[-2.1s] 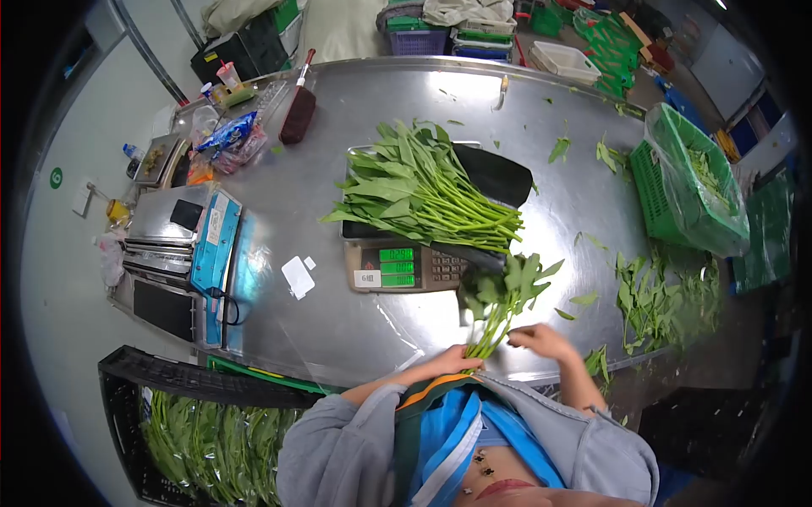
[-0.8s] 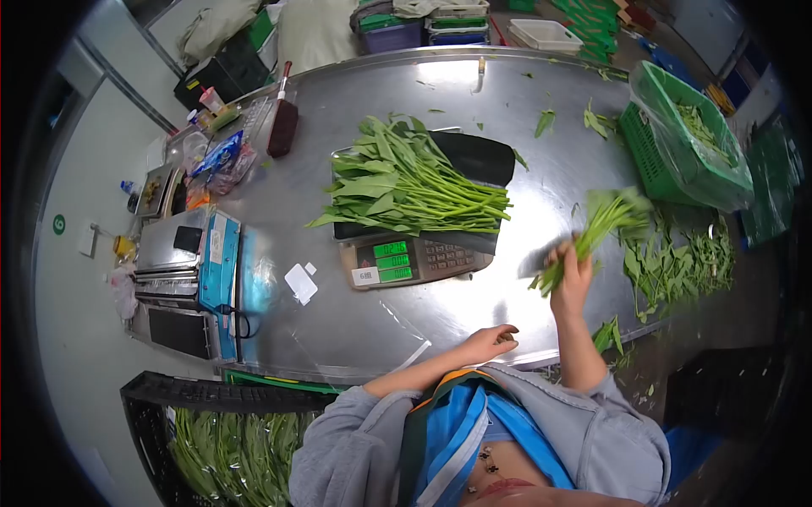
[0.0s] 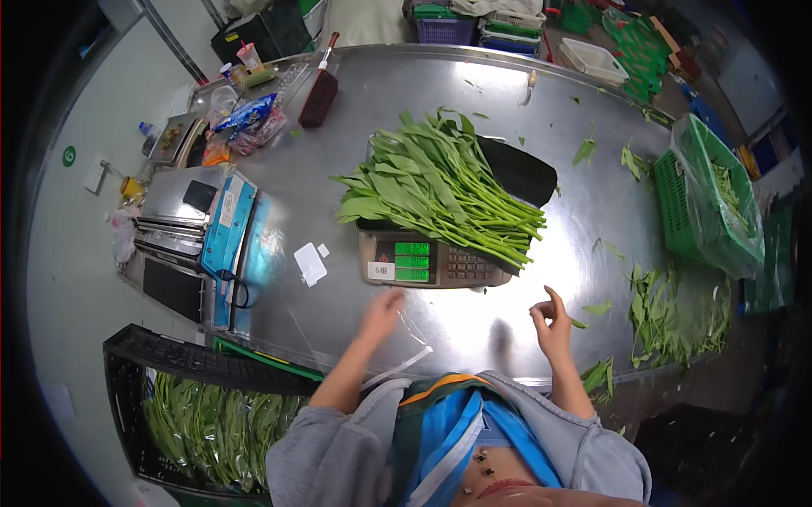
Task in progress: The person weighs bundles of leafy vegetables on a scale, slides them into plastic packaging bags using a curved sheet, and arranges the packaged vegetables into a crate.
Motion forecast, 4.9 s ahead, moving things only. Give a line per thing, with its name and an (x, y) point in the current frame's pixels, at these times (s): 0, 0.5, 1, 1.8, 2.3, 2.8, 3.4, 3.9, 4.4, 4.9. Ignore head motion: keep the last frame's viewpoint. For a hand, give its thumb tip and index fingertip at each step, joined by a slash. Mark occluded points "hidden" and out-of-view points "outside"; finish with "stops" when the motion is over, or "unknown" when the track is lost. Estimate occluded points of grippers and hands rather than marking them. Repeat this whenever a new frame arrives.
large bundle of leafy greens: (438, 190) (449, 190) (502, 291) (497, 300) (494, 306) (445, 342) (389, 378) (383, 366) (306, 385) (271, 369)
curved black plastic sheet: (514, 177) (511, 174) (488, 210) (495, 352) (495, 347) (384, 359) (349, 357) (348, 348) (334, 355) (333, 349)
clear plastic bag with label: (349, 294) (349, 294) (349, 294) (340, 331) (323, 355) (322, 379) (298, 367) (309, 359) (310, 447) (313, 439)
left hand: (401, 300)/(400, 293) (385, 236)/(400, 221) (456, 234)/(459, 233) (390, 364)/(384, 357) (351, 345)/(350, 339) (405, 385)/(409, 381) (343, 394)/(342, 383) (338, 388)/(342, 389) (218, 440)/(248, 449) (226, 424)/(230, 432)
right hand: (534, 312)/(545, 289) (464, 305)/(471, 276) (559, 295)/(538, 290) (510, 416)/(532, 366) (478, 411)/(517, 385) (414, 423)/(403, 391) (402, 370)/(416, 348) (398, 366)/(407, 363) (356, 425)/(372, 431) (306, 418)/(310, 399)

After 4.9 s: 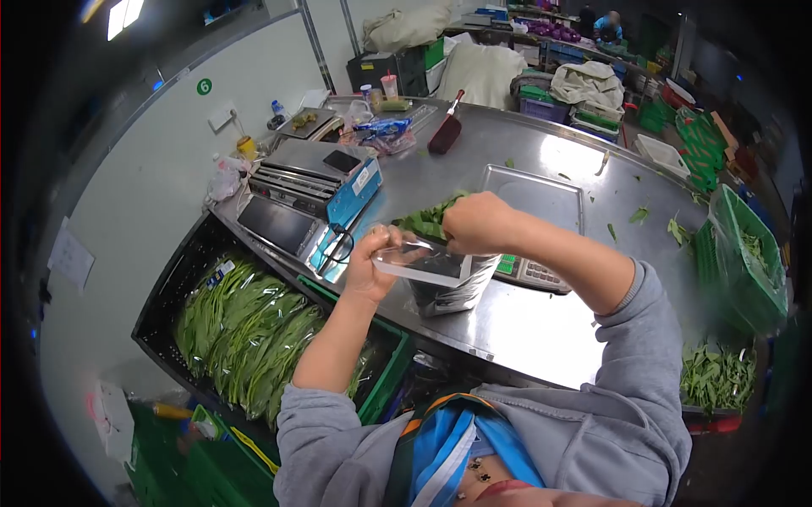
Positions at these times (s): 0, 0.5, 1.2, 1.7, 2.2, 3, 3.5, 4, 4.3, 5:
large bundle of leafy greens: (431, 223) (456, 230) (491, 240) (457, 279) (457, 281) (452, 324) (456, 334) (457, 335) (458, 329) (454, 327)
curved black plastic sheet: (447, 269) (460, 200) (528, 190) stops
clear plastic bag with label: (447, 273) (465, 240) (499, 245) (452, 263) (436, 263) (456, 340) (458, 346) (459, 348) (461, 341) (456, 340)
left hand: (384, 234)/(380, 244) (400, 176)/(421, 199) (407, 207)/(442, 229) (343, 187)/(366, 183) (291, 253)/(315, 240) (435, 417)/(448, 419) (444, 421)/(451, 425) (444, 425)/(442, 408) (450, 406)/(453, 399) (468, 413)/(469, 402)
right hand: (455, 246)/(462, 236) (509, 133)/(492, 124) (541, 286)/(544, 238) (510, 320)/(497, 305) (523, 339)/(514, 320) (516, 311)/(514, 309) (454, 439)/(454, 433) (505, 430)/(508, 425) (473, 432)/(473, 423) (486, 365)/(492, 360)

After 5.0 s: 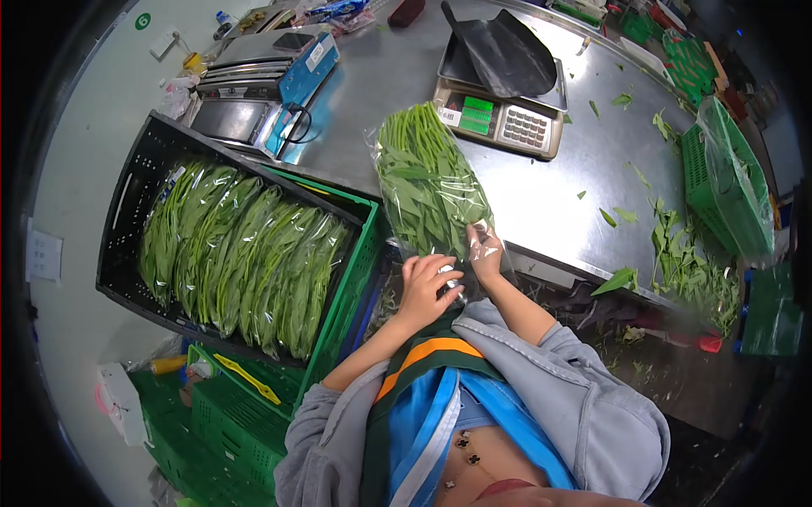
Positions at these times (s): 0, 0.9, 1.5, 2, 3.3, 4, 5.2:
large bundle of leafy greens: (429, 184) (431, 185) (430, 180) (434, 176) (159, 250) (161, 218) (160, 214)
clear plastic bag with label: (433, 199) (437, 199) (432, 189) (434, 177) (159, 249) (159, 217) (160, 214)
left hand: (455, 283)/(456, 270) (388, 259)/(377, 235) (412, 257)/(412, 253) (436, 222)/(431, 196) (189, 254)/(178, 246) (142, 228)/(138, 226) (158, 259)/(151, 255)
right hand: (469, 230)/(474, 226) (566, 303)/(564, 288) (499, 235)/(493, 235) (494, 215)/(496, 222) (171, 193)/(139, 195) (156, 198)/(157, 175) (168, 215)/(155, 202)

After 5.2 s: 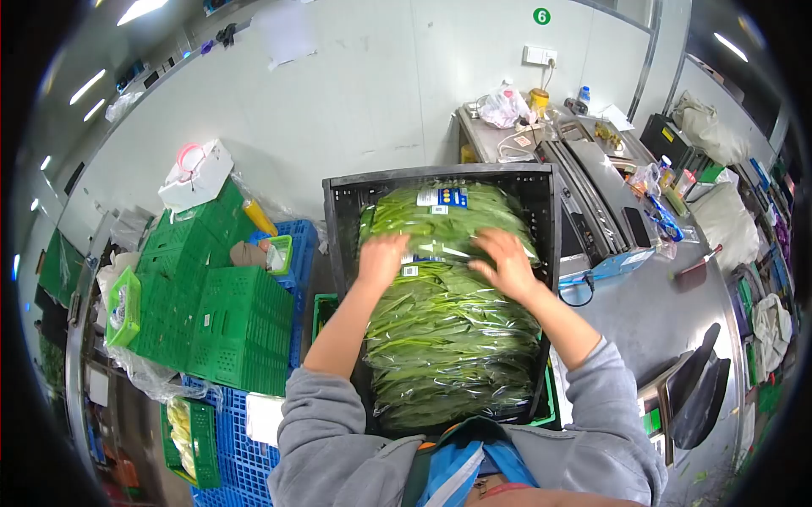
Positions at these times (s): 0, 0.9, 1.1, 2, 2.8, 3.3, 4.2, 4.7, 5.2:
packed bag of greens: (447, 289) (445, 287) (444, 269) (446, 277) stops
packed bag of greens: (450, 323) (450, 323) (450, 323) (444, 314) (443, 307) (442, 306) (450, 312) (450, 322) (450, 322)
packed bag of greens: (450, 352) (450, 352) (450, 352) (450, 352) (438, 344) (442, 347) (443, 345) (443, 346) (446, 335)
packed bag of greens: (450, 379) (450, 379) (450, 379) (450, 379) (450, 379) (450, 379) (450, 379) (450, 379) (458, 363)
left hand: (406, 254)/(403, 240) (400, 293)/(399, 285) (404, 261)/(397, 258) (420, 335)/(420, 311) (419, 295)/(420, 290) (423, 328)/(420, 313) (417, 324)/(411, 316) (421, 367)/(416, 358) (418, 342)/(411, 342)
right hand: (473, 266)/(477, 239) (475, 240)/(483, 237) (469, 267)/(474, 256) (463, 274)/(466, 270) (463, 341)/(462, 329) (466, 298)/(464, 295) (469, 338)/(467, 333) (465, 338)/(465, 332) (459, 397)/(459, 369)

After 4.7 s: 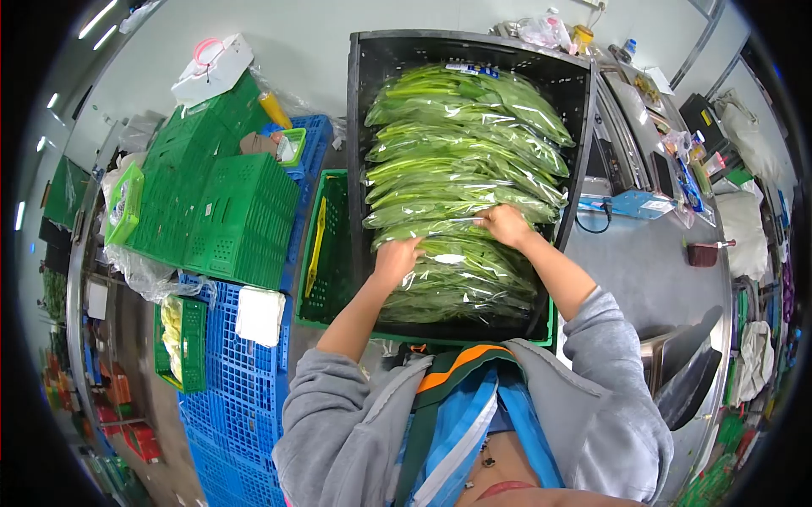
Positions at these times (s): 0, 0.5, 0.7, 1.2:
packed bag of greens: (457, 266) (464, 252) (461, 251) (450, 251)
left hand: (423, 250)/(420, 239) (424, 222)/(417, 221) (423, 222)/(416, 221) (439, 295)/(439, 280)
right hand: (475, 225)/(476, 220) (459, 293)/(463, 260) (463, 278)/(465, 257) (470, 241)/(472, 240)

